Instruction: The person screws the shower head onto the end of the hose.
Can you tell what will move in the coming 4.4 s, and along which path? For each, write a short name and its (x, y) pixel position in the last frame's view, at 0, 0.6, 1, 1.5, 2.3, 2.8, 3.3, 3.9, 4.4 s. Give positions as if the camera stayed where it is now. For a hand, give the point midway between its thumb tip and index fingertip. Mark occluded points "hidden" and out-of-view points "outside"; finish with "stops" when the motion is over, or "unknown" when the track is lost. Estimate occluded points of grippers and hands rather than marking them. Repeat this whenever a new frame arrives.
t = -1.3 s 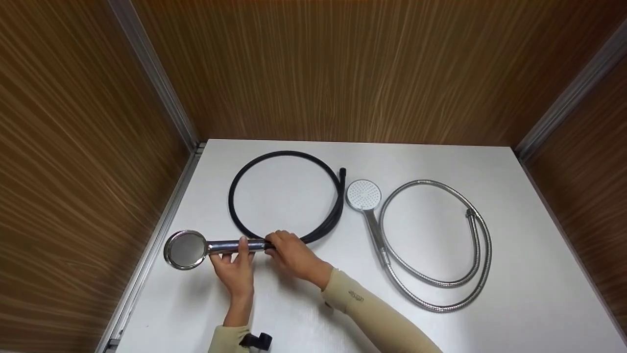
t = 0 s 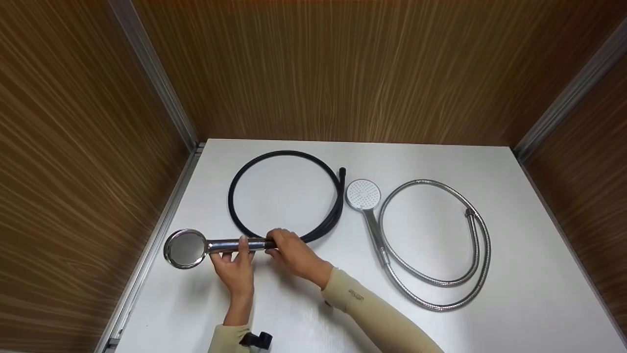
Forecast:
left hand: (237, 233) (237, 234) (238, 235) (237, 234) (236, 235) (237, 235) (238, 236) (240, 237) (245, 244)

